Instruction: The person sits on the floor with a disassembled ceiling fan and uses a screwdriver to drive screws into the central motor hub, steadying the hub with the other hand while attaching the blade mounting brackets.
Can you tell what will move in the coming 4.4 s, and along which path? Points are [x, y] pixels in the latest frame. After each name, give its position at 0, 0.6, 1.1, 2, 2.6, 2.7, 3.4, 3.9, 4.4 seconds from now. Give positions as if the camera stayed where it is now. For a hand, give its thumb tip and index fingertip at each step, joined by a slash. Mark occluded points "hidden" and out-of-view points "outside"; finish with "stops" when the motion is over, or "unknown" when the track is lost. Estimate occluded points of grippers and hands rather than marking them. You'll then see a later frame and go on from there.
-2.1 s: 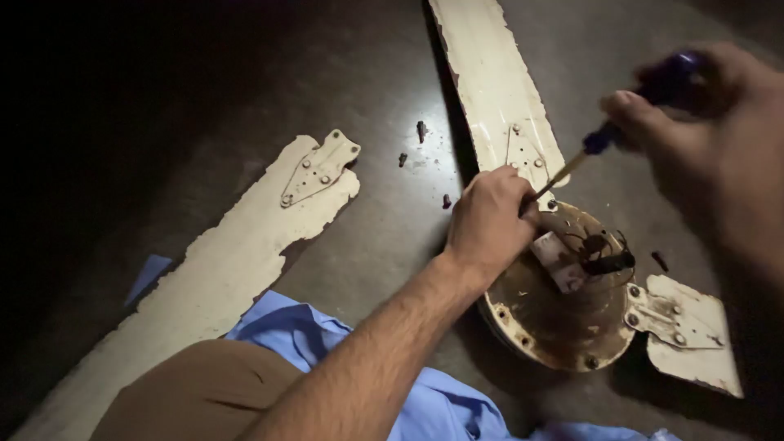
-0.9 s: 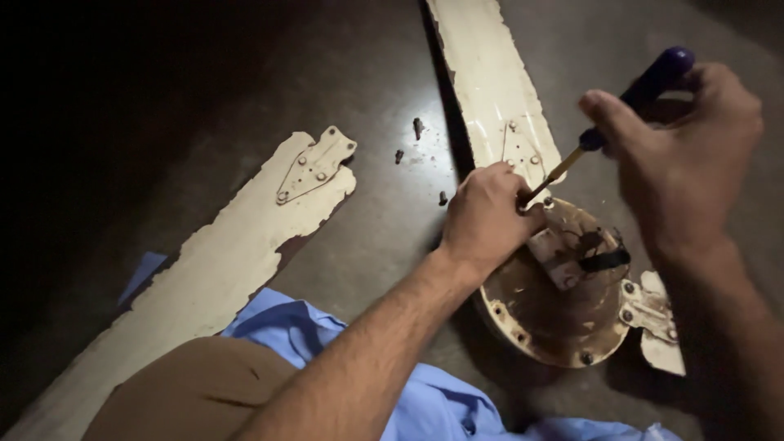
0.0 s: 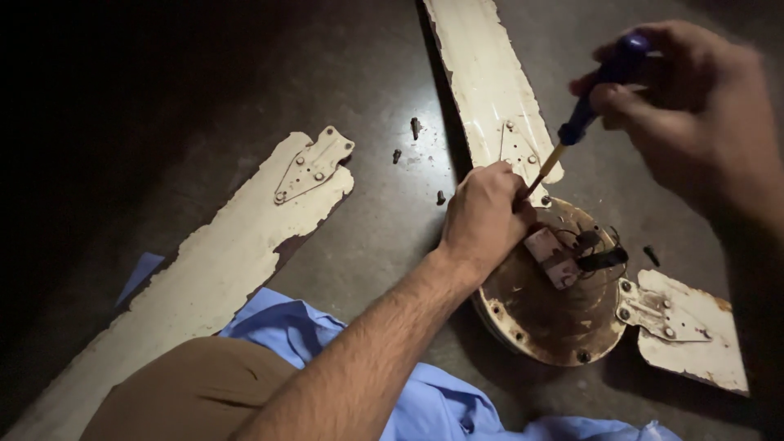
blue-handled screwdriver: [579, 123] [588, 123] [587, 115] [677, 167] [662, 168] [665, 167] [672, 156] [646, 127] [635, 113]
left hand: [511, 206]/[519, 195] [531, 214]/[530, 198] [530, 197]/[528, 190] [540, 206]/[545, 191] [548, 199]/[550, 189] [546, 200]/[548, 190] [561, 189]/[562, 178] [557, 187]/[555, 178] [551, 192]/[550, 181]
right hand: [604, 94]/[613, 62] [600, 86]/[590, 67] [595, 67]/[603, 62] [738, 161]/[711, 163] [684, 152]/[687, 148] [686, 151]/[689, 150] [683, 135]/[707, 135] [636, 112]/[670, 119] [634, 86]/[644, 73]

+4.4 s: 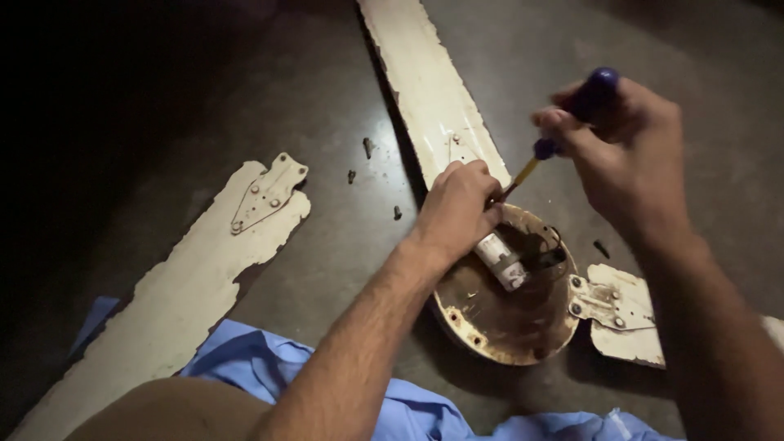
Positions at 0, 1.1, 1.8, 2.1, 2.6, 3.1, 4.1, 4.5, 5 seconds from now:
blue-handled screwdriver: [555, 138] [551, 138] [550, 137] [546, 141] [558, 145] [545, 136] [552, 135] [553, 133] outside
left hand: [500, 212]/[498, 201] [501, 210]/[498, 200] [499, 205]/[500, 196] [500, 213]/[499, 197] [498, 216]/[498, 200] [499, 203]/[505, 194] [498, 203]/[499, 194] [499, 203]/[499, 193] [466, 230]/[491, 206]
right hand: [549, 114]/[559, 101] [536, 105]/[555, 106] [548, 105]/[577, 99] [532, 103]/[569, 100] [550, 100]/[570, 105] [541, 127]/[564, 65] [558, 92]/[557, 94] [564, 93]/[562, 94] outside

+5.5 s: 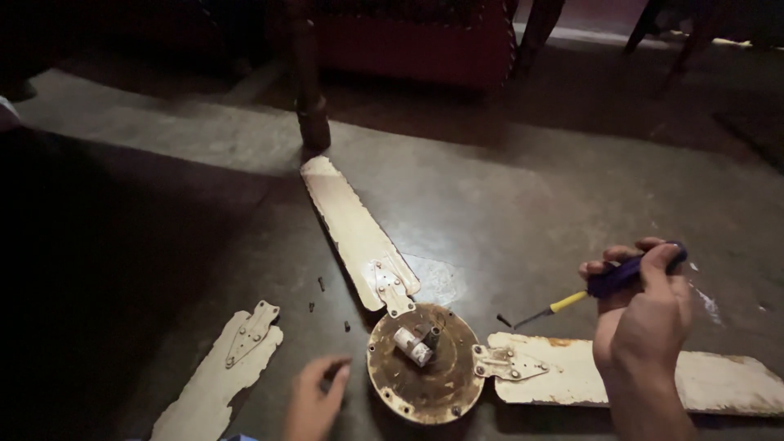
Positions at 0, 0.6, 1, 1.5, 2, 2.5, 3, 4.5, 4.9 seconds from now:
blue-handled screwdriver: [603, 284] [556, 269] [515, 314] [541, 279] [534, 326] [462, 341] [412, 359] [406, 368] [403, 365]
ceiling fan motor hub with two blades: [425, 363] [425, 363] [425, 363] [425, 363] [434, 364] [435, 368] [439, 369] [445, 364] [446, 362]
left hand: [346, 367]/[348, 357] [358, 354]/[353, 356] [356, 350]/[352, 355] [367, 348]/[363, 355] [381, 355]/[385, 368] [394, 369]/[393, 383] [394, 362]/[395, 346] [395, 379]/[392, 367] [400, 393]/[406, 383]
right hand: [674, 244]/[647, 242] [531, 271]/[548, 260] [516, 324]/[512, 314] [521, 285]/[527, 281] [499, 335]/[497, 323] [430, 340]/[432, 327] [404, 370]/[398, 350] [395, 375]/[408, 372] [398, 377]/[405, 362]

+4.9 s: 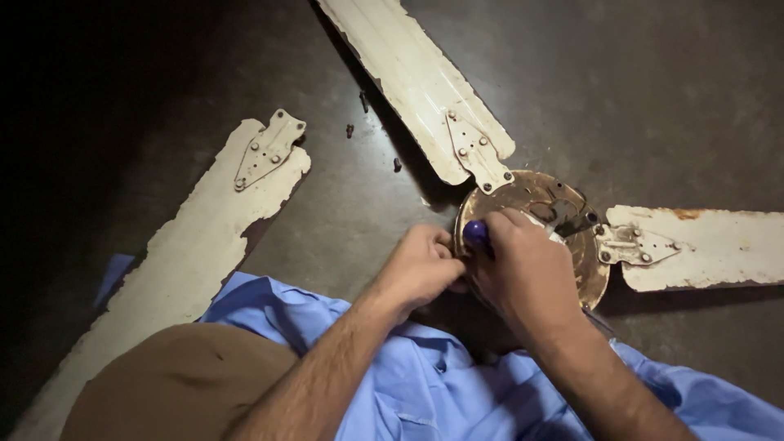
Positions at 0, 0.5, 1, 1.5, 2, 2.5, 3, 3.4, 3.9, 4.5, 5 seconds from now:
blue-handled screwdriver: [483, 238] [475, 239] [472, 243] [614, 245] [595, 164] [573, 161] [560, 178] [566, 173] [553, 177] [549, 164] [542, 162]
left hand: [463, 266]/[470, 256] [463, 229]/[468, 222] [462, 216]/[467, 194] [465, 214]/[457, 205] [459, 216]/[463, 205] [462, 222]/[461, 205] [461, 219]/[456, 203] [461, 220]/[460, 201] [467, 211]/[469, 197] stops
right hand: [472, 249]/[486, 234] [470, 251]/[469, 208] [468, 249]/[464, 209] [668, 131]/[608, 154] [677, 108]/[613, 134] [594, 144]/[591, 140] [594, 159]/[587, 152] [602, 153]/[593, 149] [580, 162]/[578, 151] [540, 174]/[563, 145] [523, 174]/[563, 146]

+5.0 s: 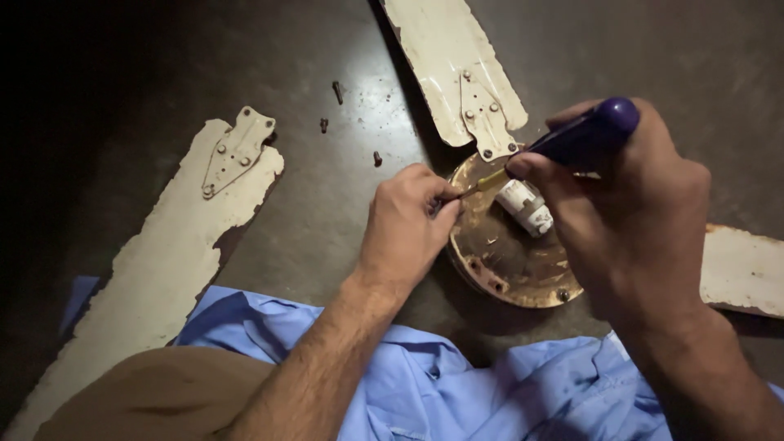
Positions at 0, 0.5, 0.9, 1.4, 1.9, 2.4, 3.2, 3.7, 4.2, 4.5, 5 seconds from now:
blue-handled screwdriver: [543, 153] [544, 148] [535, 151] [527, 145] [542, 152] [530, 145] [540, 149] [524, 160] [537, 155] [542, 155] [518, 147]
right hand: [522, 167]/[567, 134] [515, 161]/[536, 145] [509, 164]/[533, 141] [489, 158]/[529, 150] [522, 123]/[553, 118] [534, 138]/[543, 104] [517, 143]/[561, 129] [503, 160]/[532, 94] [508, 143]/[542, 161] [519, 142]/[541, 147] [510, 173]/[519, 131]

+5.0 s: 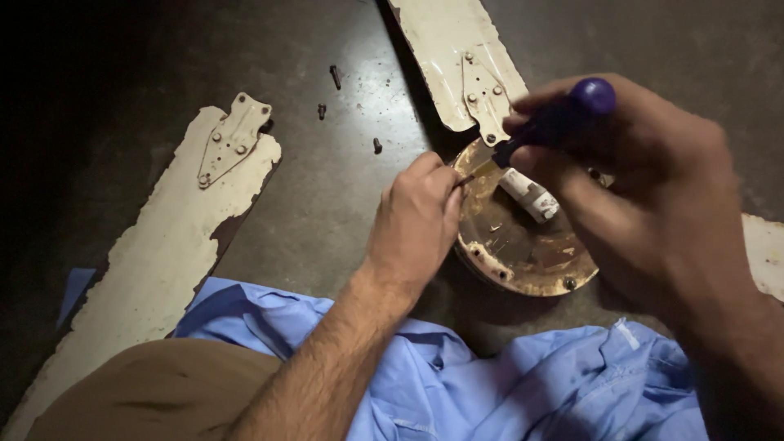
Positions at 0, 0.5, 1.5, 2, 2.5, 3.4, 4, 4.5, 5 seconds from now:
blue-handled screwdriver: [532, 135] [545, 134] [545, 128] [538, 134] [535, 135] [535, 142] [539, 148] stops
right hand: [523, 163]/[533, 117] [507, 136]/[580, 129] [554, 125]/[588, 81] [534, 131]/[576, 70] [518, 132]/[553, 103] [509, 133]/[557, 121] [522, 142]/[577, 135] [530, 139]/[590, 140] [524, 140]/[581, 137]

